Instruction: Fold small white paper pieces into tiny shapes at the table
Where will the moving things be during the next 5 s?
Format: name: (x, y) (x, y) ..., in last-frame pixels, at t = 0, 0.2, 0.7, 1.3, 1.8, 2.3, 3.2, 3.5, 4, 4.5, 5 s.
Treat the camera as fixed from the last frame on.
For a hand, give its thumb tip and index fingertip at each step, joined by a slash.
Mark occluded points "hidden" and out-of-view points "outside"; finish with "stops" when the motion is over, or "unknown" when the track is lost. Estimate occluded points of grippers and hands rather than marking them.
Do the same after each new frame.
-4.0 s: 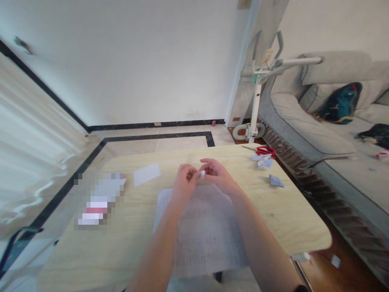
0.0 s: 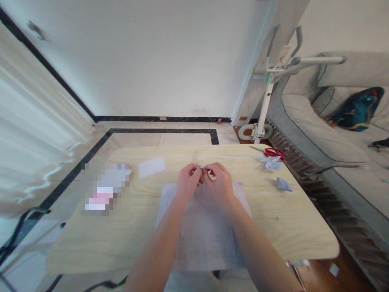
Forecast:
small folded white paper: (201, 171) (202, 172) (201, 171) (202, 171) (201, 172) (202, 172) (202, 165) (194, 163) (202, 169) (205, 167) (204, 166)
left hand: (201, 170)/(204, 172) (200, 170)/(204, 173) (201, 170)/(203, 175) (201, 170)/(203, 175) (201, 169)/(204, 175) (201, 165)/(203, 172) (200, 163)/(200, 164) (190, 160)/(191, 164) (197, 164)/(200, 163) (205, 166)/(209, 168) (205, 167)/(208, 171)
right hand: (206, 171)/(203, 172) (206, 171)/(204, 172) (205, 172)/(203, 173) (206, 171)/(204, 172) (208, 170)/(204, 170) (207, 172)/(201, 167) (207, 167)/(206, 163) (208, 167)/(207, 160) (207, 169)/(205, 163) (212, 165)/(211, 162) (208, 168)/(207, 162)

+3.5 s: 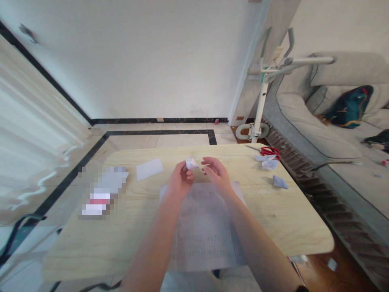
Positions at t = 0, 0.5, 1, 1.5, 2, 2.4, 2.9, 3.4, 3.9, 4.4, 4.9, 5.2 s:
small folded white paper: (191, 164) (199, 170) (202, 167) (201, 166) (201, 167) (201, 169) (201, 169) (202, 168) (202, 170) stops
left hand: (187, 161)/(188, 165) (194, 164)/(197, 163) (202, 166)/(206, 168) (202, 167)/(205, 171) (202, 171)/(206, 174) (201, 172)/(204, 176) (200, 176)/(204, 176) (201, 169)/(205, 173) (201, 175)/(205, 175) (199, 174)/(205, 175) (200, 169)/(203, 179) (196, 165)/(201, 164)
right hand: (205, 168)/(204, 160) (204, 169)/(202, 164) (208, 165)/(208, 163) (205, 168)/(204, 163) (204, 172)/(203, 162) (204, 175)/(203, 162) (205, 174)/(203, 162) (205, 172)/(205, 161) (205, 176)/(204, 160) (204, 179)/(200, 164) (205, 178)/(201, 163) (206, 176)/(203, 162)

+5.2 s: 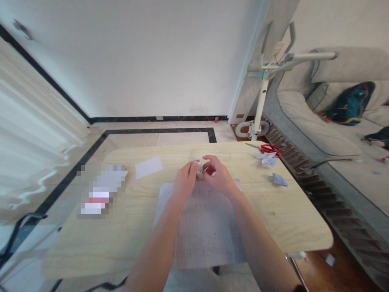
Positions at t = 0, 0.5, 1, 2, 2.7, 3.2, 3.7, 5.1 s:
right hand: (205, 174)/(202, 160) (200, 175)/(198, 170) (203, 171)/(199, 171) (209, 171)/(203, 169) (205, 170)/(204, 166) (204, 170)/(203, 165) (205, 166)/(205, 166) (204, 164)/(205, 170)

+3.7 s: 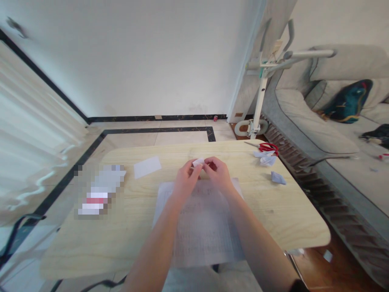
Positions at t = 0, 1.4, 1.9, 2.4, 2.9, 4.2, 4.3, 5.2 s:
left hand: (200, 164)/(201, 163) (200, 164)/(201, 164) (202, 165)/(202, 167) (201, 165)/(202, 167) (200, 164)/(202, 168) (197, 166)/(199, 176) stops
right hand: (203, 165)/(203, 165) (203, 164)/(204, 169) (205, 162)/(203, 165) (206, 163)/(205, 168) (205, 163)/(203, 166) (203, 163)/(203, 172) (203, 163)/(203, 172) (205, 163)/(209, 175)

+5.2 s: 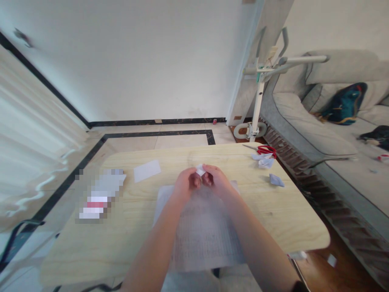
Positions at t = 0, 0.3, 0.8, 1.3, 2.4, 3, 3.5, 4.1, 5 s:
left hand: (196, 168)/(197, 179) (199, 168)/(200, 178) (198, 168)/(199, 174) (199, 169)/(200, 177) (196, 167)/(200, 167) (200, 167)/(199, 164) (200, 168)/(200, 165) (203, 170)/(204, 177) (196, 166)/(197, 168)
right hand: (204, 166)/(207, 178) (203, 164)/(205, 176) (203, 165)/(204, 171) (202, 166)/(205, 173) (204, 166)/(203, 164) (205, 166)/(204, 164) (203, 165)/(202, 167) (205, 164)/(204, 166) (204, 166)/(206, 169)

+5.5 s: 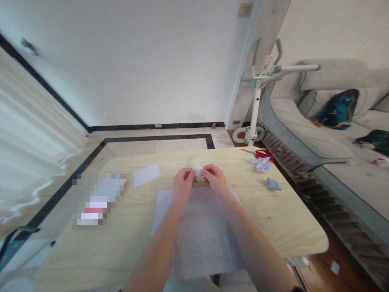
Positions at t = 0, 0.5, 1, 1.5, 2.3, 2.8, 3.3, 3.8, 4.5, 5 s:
right hand: (202, 170)/(204, 173) (204, 168)/(205, 172) (202, 170)/(202, 172) (200, 171)/(202, 176) (203, 169)/(201, 170) (206, 167)/(205, 170) (202, 170)/(203, 174) (202, 169)/(203, 173) (204, 169)/(203, 169) (204, 169)/(204, 164)

